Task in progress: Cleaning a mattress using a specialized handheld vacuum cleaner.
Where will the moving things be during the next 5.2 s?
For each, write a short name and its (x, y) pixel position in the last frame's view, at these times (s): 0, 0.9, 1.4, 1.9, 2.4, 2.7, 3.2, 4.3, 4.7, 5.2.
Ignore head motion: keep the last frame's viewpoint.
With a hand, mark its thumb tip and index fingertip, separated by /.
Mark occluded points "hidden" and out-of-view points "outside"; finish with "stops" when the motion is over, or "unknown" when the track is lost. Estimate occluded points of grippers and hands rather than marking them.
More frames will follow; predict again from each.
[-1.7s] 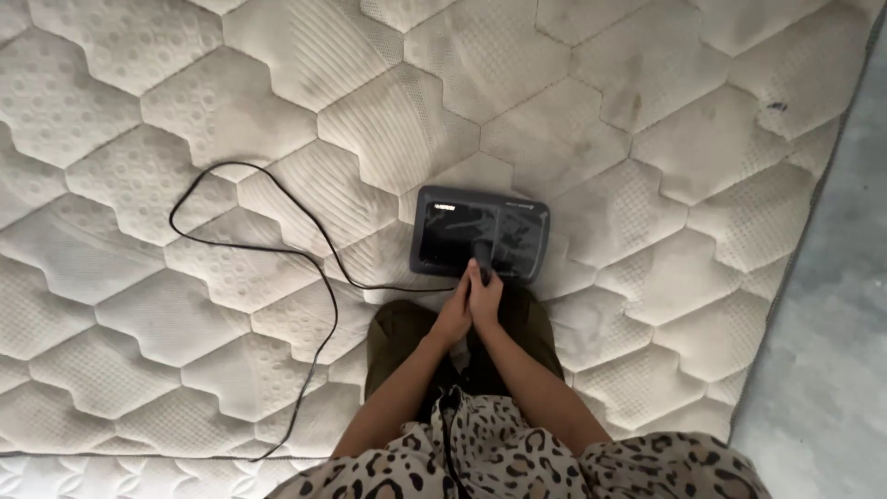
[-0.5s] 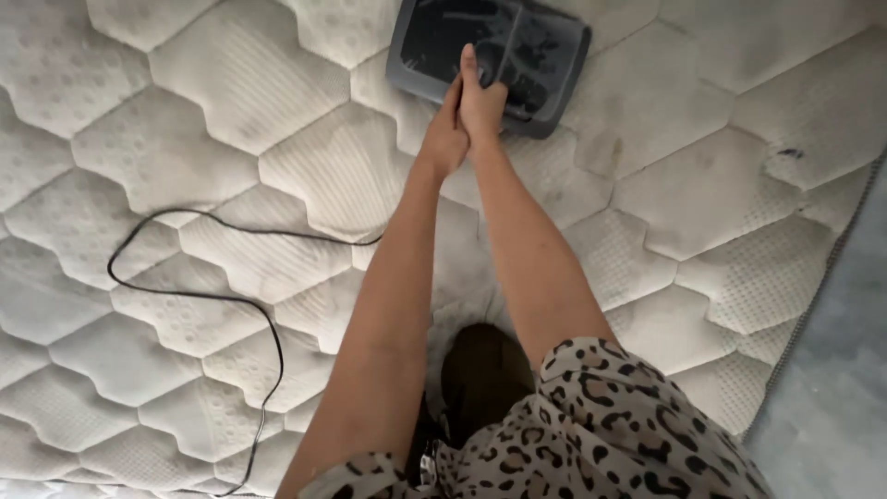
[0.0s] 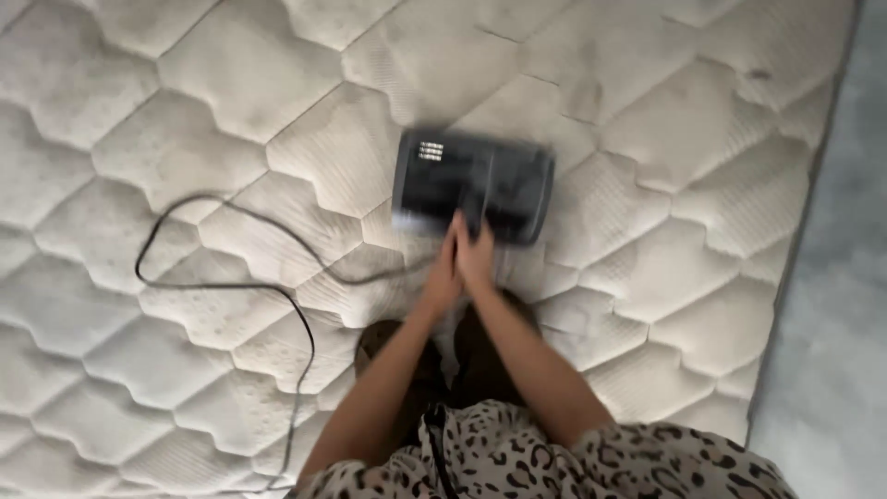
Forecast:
dark gray handheld mattress vacuum: (473, 187) (511, 128) (528, 73) (457, 83) (114, 144) outside (3, 382) (351, 118) outside (409, 109)
left hand: (467, 258)/(453, 224) (512, 187)/(498, 150) (514, 136)/(506, 97) (456, 150)/(447, 102) (134, 213)/(98, 135) outside (25, 411)/(16, 380) (356, 162)/(348, 122) (407, 51)/(395, 1) (420, 174)/(401, 129)
right hand: (460, 218)/(463, 214) (505, 145)/(501, 154) (514, 86)/(502, 109) (451, 113)/(473, 115) (90, 129)/(135, 140) outside/(5, 221) outside/(23, 388) (339, 126)/(357, 132) outside/(402, 9) (396, 135)/(423, 128)

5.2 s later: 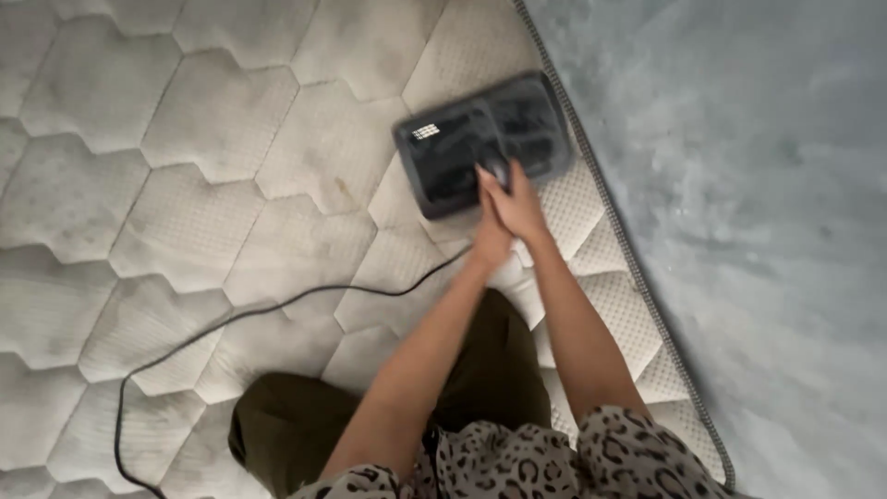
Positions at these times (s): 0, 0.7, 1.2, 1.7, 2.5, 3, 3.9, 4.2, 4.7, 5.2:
dark gray handheld mattress vacuum: (484, 144) (564, 194) (472, 56) outside (454, 5) (414, 56) outside outside (281, 196) (207, 135)
left hand: (521, 206)/(481, 170) (612, 250)/(563, 205) (536, 107)/(477, 76) outside (506, 68)/(452, 25) (454, 143)/(425, 102) (308, 44)/(284, 19) outside (312, 268)/(303, 244) (255, 202)/(243, 179)
right hand: (484, 174)/(503, 158) (585, 219)/(596, 196) (496, 69)/(500, 44) unknown

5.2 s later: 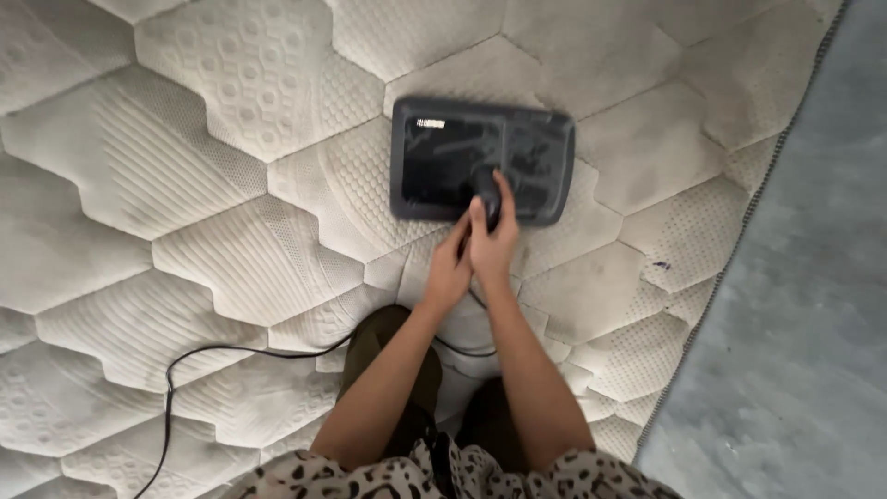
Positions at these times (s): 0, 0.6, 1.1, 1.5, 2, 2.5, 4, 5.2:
dark gray handheld mattress vacuum: (481, 162) outside outside outside (419, 241) (372, 223) (3, 184) outside
left hand: (473, 242)/(471, 210) (480, 58)/(477, 23) outside (475, 42)/outside (474, 267)/(441, 249) (425, 220)/(394, 204) (40, 220)/outside (141, 201)/(70, 221)
right hand: (477, 200)/(495, 177) (483, 7)/outside outside outside (445, 278)/(431, 238) (389, 255)/(382, 224) (14, 194)/outside outside

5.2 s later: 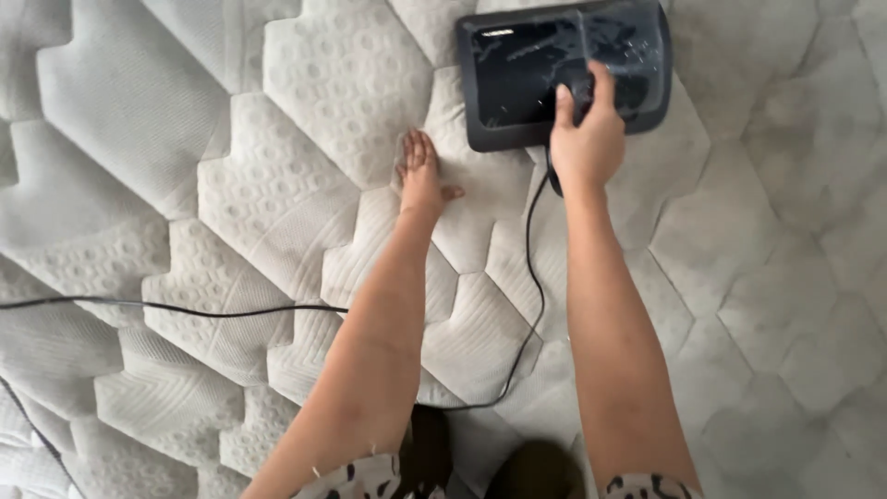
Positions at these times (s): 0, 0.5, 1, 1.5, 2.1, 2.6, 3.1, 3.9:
dark gray handheld mattress vacuum: (564, 75) outside (535, 24) (513, 307) (496, 294) (421, 197) (391, 161) (520, 352)
left hand: (461, 194)/(421, 131) (459, 198)/(425, 139) (449, 216)/(416, 180) (493, 347)/(459, 351) (500, 331)/(473, 319) (418, 249)/(395, 224) (377, 208)/(358, 180) (533, 383)/(506, 384)
right hand: (562, 88)/(593, 62) outside (527, 40)/outside (511, 325)/(521, 294) (491, 297)/(492, 278) (421, 210)/(418, 189) (394, 150)/(387, 139) (533, 365)/(522, 352)

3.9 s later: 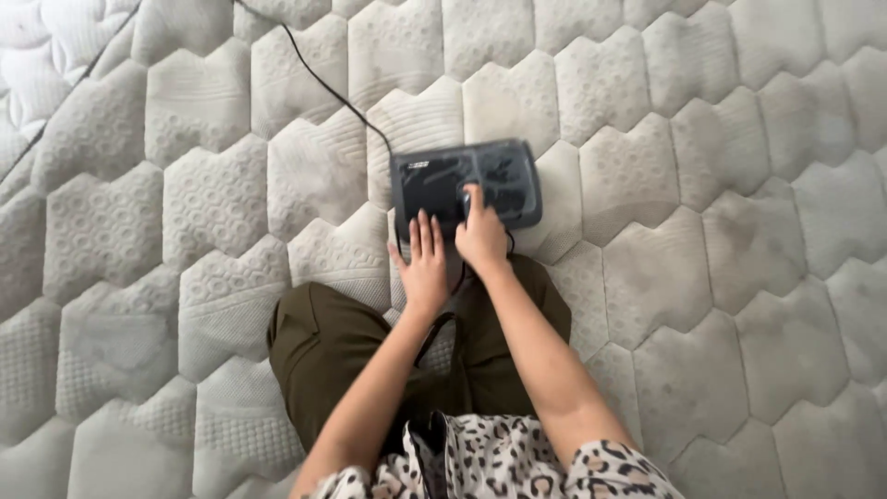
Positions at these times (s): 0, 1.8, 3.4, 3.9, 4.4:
dark gray handheld mattress vacuum: (466, 191) (437, 41) (542, 96) (548, 87) (554, 79)
left hand: (448, 266)/(434, 216) (403, 102)/(398, 50) (501, 107)/(508, 84) unknown
right hand: (466, 221)/(470, 184) (434, 53)/(440, 41) unknown

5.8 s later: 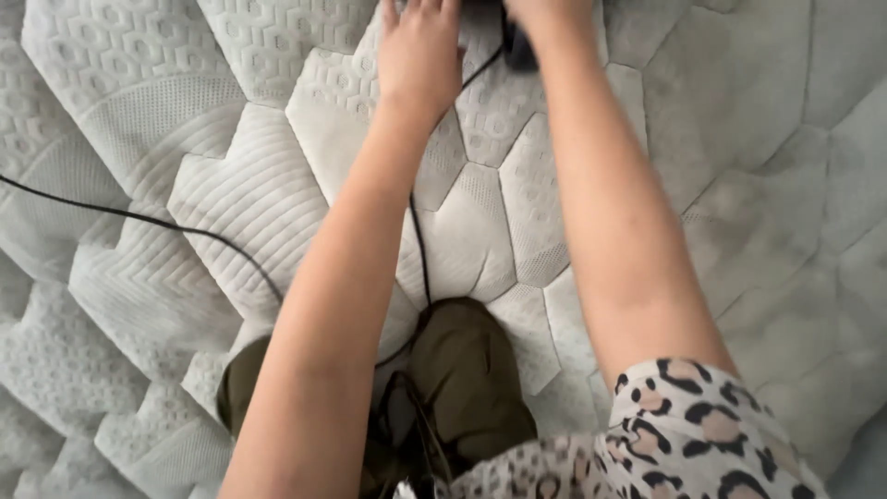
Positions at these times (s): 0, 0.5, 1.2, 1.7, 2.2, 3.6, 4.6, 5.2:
dark gray handheld mattress vacuum: (557, 33) outside (385, 78) outside outside outside outside outside
black power cord: (208, 234) (252, 254) (105, 64) (81, 65) stops

